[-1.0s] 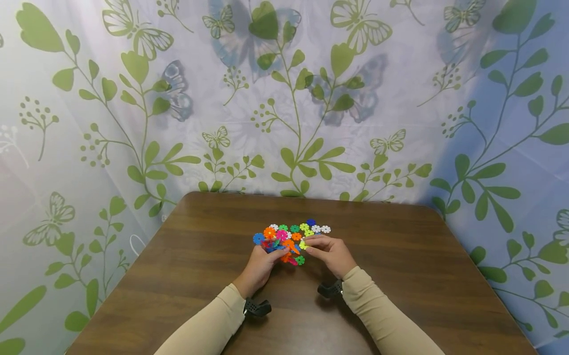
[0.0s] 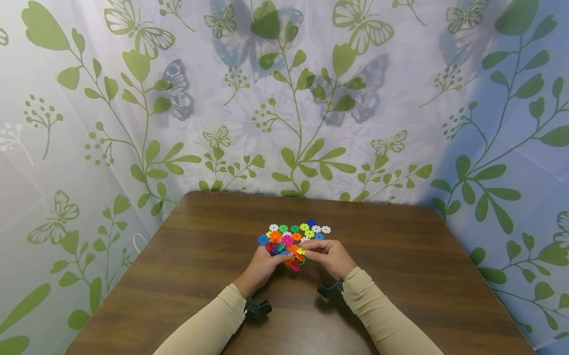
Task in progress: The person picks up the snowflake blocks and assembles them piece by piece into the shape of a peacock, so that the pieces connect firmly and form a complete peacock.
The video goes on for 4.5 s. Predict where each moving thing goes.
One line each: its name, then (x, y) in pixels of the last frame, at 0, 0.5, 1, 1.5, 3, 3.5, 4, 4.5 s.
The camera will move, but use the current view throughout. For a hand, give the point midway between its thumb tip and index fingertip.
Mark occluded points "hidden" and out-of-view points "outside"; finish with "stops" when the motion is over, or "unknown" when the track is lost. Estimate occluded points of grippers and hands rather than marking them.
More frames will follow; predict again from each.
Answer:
green snowflake block: (300, 260) (300, 260) (300, 260) (300, 260) (308, 253) (307, 246) (304, 254) (304, 253)

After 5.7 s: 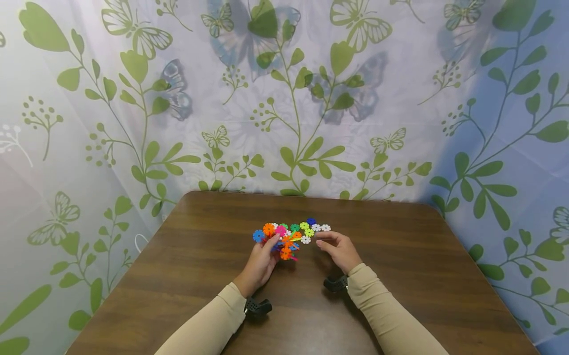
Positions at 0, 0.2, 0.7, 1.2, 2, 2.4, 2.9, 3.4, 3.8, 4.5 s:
white snowflake block: (325, 228) (325, 228) (325, 228) (324, 231) (317, 234) (311, 238) (303, 240) (300, 241) (298, 240) (293, 243)
right hand: (320, 240) (324, 238) (332, 232) (330, 233) (323, 235) (314, 239) (309, 241) (307, 243) (305, 243) (299, 246)

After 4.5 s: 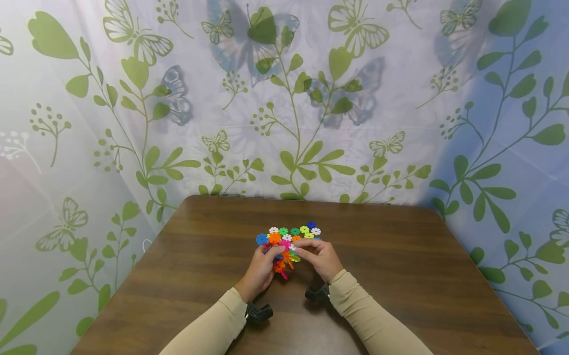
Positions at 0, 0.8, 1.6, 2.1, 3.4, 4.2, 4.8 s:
white snowflake block: (316, 232) (316, 232) (316, 232) (316, 232) (324, 236) (314, 237) (295, 246)
right hand: (299, 249) (295, 250) (296, 248) (312, 237) (329, 237) (317, 237) (301, 245)

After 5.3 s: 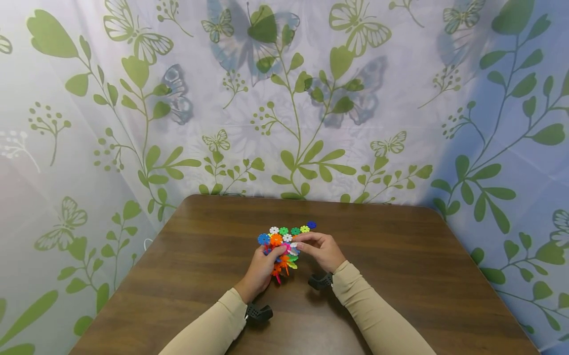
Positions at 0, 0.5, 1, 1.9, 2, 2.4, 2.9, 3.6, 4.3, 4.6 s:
light blue snowflake block: (318, 242) (318, 242) (318, 242) (318, 242) (318, 242) (318, 242) (319, 245) (322, 249) (307, 240) (302, 243)
right hand: (300, 245) (299, 247) (300, 248) (299, 247) (299, 244) (322, 234) (322, 248) (323, 250) (313, 241) (310, 242)

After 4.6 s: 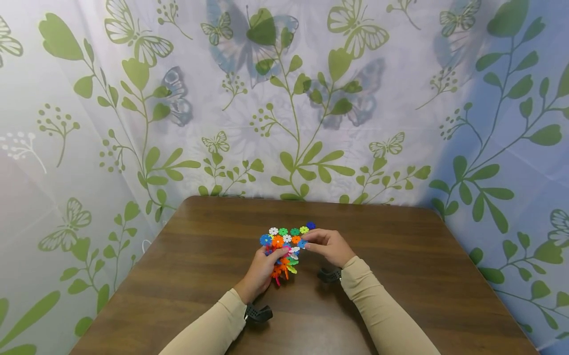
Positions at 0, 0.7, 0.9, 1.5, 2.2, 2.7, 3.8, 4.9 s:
light blue snowflake block: (301, 244) (295, 247) (294, 247) (291, 249) (290, 246) hidden hidden hidden
dark blue snowflake block: (310, 226) (310, 226) (310, 226) (310, 226) (310, 226) (310, 226) hidden (322, 240)
left hand: (290, 246) (292, 249) (293, 250) (293, 249) (291, 248) (284, 241) stops
right hand: (309, 243) (301, 246) (301, 246) (298, 248) (297, 247) (305, 234) (315, 229) (324, 242)

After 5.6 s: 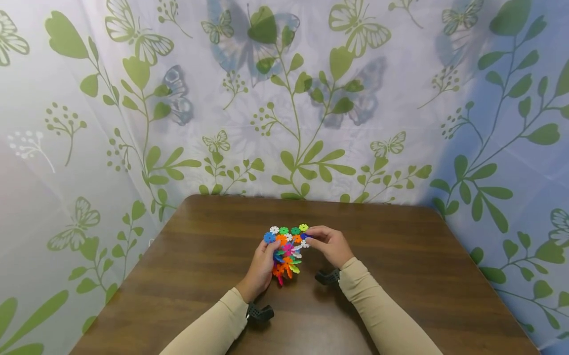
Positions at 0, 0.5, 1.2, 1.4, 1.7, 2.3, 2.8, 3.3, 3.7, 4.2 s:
dark blue snowflake block: (304, 236) (296, 238) (292, 243) (292, 241) (290, 241) hidden hidden hidden hidden hidden
right hand: (310, 238) (302, 239) (296, 244) (296, 242) (295, 241) (307, 231) (312, 245) (311, 250) (313, 257) (312, 255)

